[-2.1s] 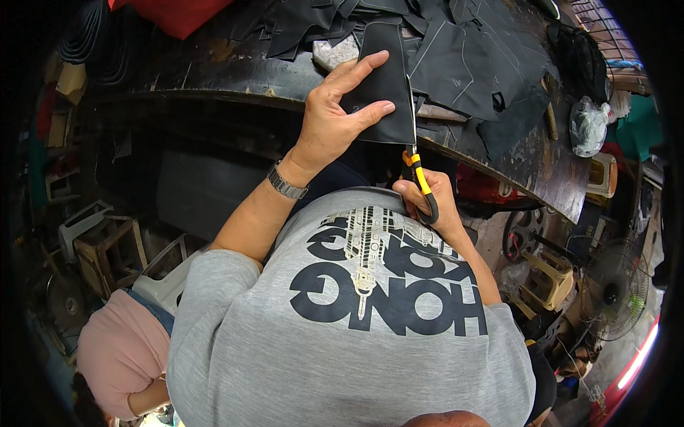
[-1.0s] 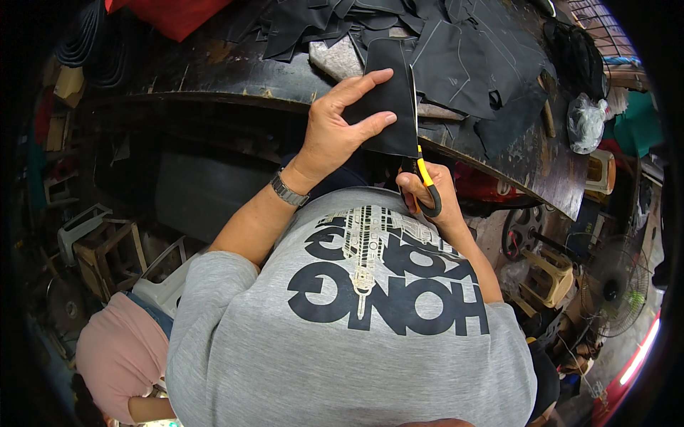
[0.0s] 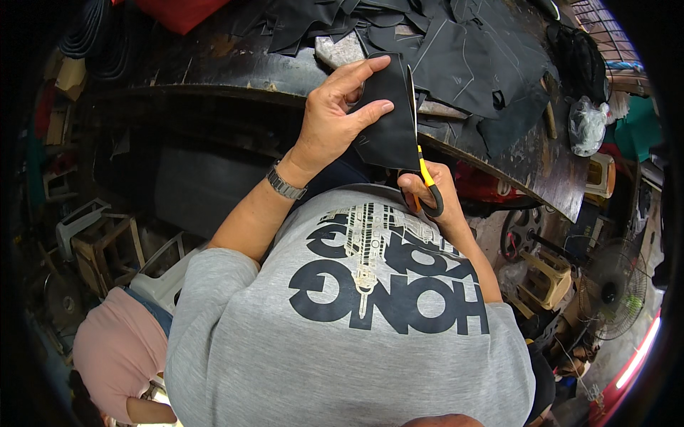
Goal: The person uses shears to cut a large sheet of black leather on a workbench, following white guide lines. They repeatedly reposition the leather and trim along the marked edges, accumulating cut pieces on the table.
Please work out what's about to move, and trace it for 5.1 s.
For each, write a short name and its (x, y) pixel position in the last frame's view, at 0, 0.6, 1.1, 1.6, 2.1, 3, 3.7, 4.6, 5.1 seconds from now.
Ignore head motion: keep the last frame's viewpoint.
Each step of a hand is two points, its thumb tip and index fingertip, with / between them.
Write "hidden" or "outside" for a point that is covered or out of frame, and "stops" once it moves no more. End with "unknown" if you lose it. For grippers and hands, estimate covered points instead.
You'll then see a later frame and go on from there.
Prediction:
yellow and black shears: (419, 147) (421, 144) (421, 147) (474, 134) (569, 129) stops
small black leather piece: (387, 114) (391, 123) (392, 127) (390, 82) outside outside outside outside outside
left hand: (387, 110)/(385, 62) (396, 123)/(398, 74) (398, 130)/(402, 81) (393, 85)/(394, 33) outside outside outside outside (433, 74)/(450, 60)
right hand: (394, 177)/(397, 181) (395, 174)/(397, 174) (394, 175)/(396, 177) (439, 153)/(442, 156) (552, 114)/(546, 117) (549, 112)/(544, 117) stops

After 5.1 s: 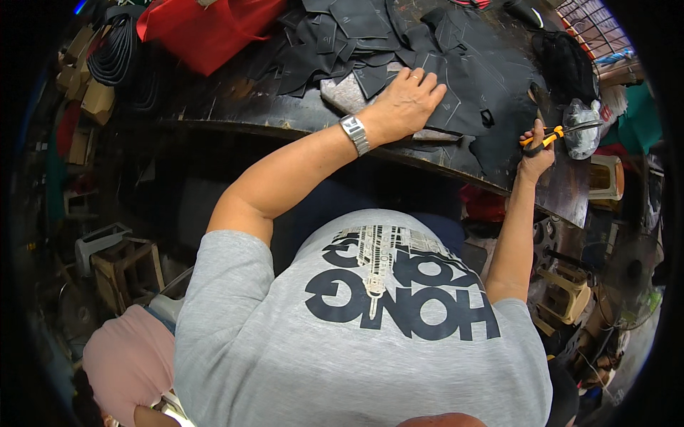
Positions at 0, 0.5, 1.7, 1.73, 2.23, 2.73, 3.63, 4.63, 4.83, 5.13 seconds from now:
yellow and black shears: (558, 132) (558, 131) (432, 163) (426, 167) (422, 155) (422, 154) (420, 154) (422, 146) (423, 148) (420, 163)
black leather piece with curved white outline: hidden hidden (389, 66) (388, 67) (379, 73) (372, 75) (367, 79) (372, 86) (377, 76) (377, 83)
left hand: (425, 103)/(439, 88) (429, 99)/(438, 75) (408, 84)/(400, 46) (409, 88)/(401, 50) (412, 108)/(405, 73) (413, 112)/(404, 74) (409, 112)/(399, 78) (410, 120)/(400, 82) (400, 109)/(396, 84) (383, 99)/(380, 73)
right hand: (537, 121)/(537, 127) (537, 120)/(536, 126) (435, 178)/(419, 190) (425, 185)/(410, 196) (405, 176)/(404, 187) (401, 177)/(405, 180) (397, 177)/(406, 189) (401, 165)/(411, 182) (409, 170)/(414, 185) (409, 189)/(409, 191)

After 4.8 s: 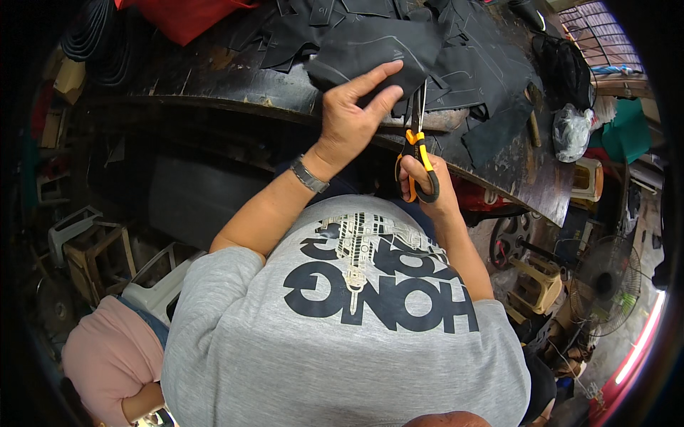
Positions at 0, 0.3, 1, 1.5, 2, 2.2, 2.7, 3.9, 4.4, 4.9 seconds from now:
yellow and black shears: (416, 137) (410, 151) (409, 146) (404, 149) (409, 146) (409, 150) (405, 163) (402, 161) (402, 149) (407, 153)
black leather piece with curved white outline: (376, 56) (375, 63) (373, 73) (366, 71) (376, 82) (370, 79) (372, 83) (373, 88) (382, 97) (388, 106)
left hand: (397, 94)/(396, 66) (380, 82)/(380, 53) (387, 102)/(384, 60) (384, 98)/(379, 54) (395, 108)/(392, 66) (383, 95)/(385, 73) (379, 101)/(390, 61) (383, 111)/(391, 61) (397, 121)/(398, 66) (402, 127)/(397, 66)
right hand: (399, 159)/(402, 173) (398, 178)/(395, 179) (392, 170)/(390, 178) (382, 174)/(391, 186) (387, 166)/(397, 186) (395, 177)/(398, 188) (400, 196)/(398, 196) (390, 189)/(395, 198) (387, 174)/(388, 190) (381, 172)/(384, 186)

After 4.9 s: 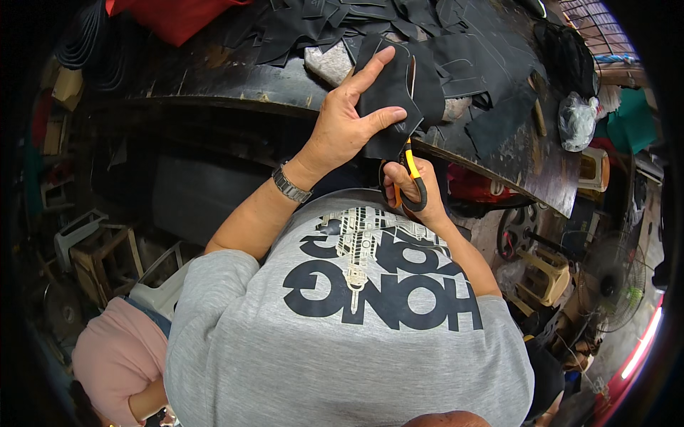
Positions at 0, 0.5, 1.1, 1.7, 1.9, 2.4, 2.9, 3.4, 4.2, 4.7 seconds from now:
yellow and black shears: (408, 144) (421, 143) (420, 147) (428, 131) (428, 132) (429, 140) (431, 141) (431, 144) (434, 147) (437, 148)
black leather piece with curved white outline: (387, 96) (394, 102) (393, 108) (390, 119) (385, 116) (372, 119) (371, 125) (372, 130) (371, 128) (367, 125)
left hand: (402, 117)/(394, 55) (397, 114)/(407, 73) (397, 120)/(407, 69) (394, 132)/(410, 85) (389, 127)/(407, 82) (376, 130)/(406, 92) (371, 136)/(405, 100) (369, 140)/(411, 105) (370, 139)/(413, 103) (374, 140)/(410, 97)
right hand: (382, 164)/(386, 178) (396, 157)/(395, 165) (397, 162)/(399, 174) (415, 158)/(410, 166) (415, 162)/(415, 169) (423, 173)/(418, 174) (427, 177)/(417, 174) (420, 183)/(418, 173) (444, 187)/(422, 181) (434, 184)/(428, 185)

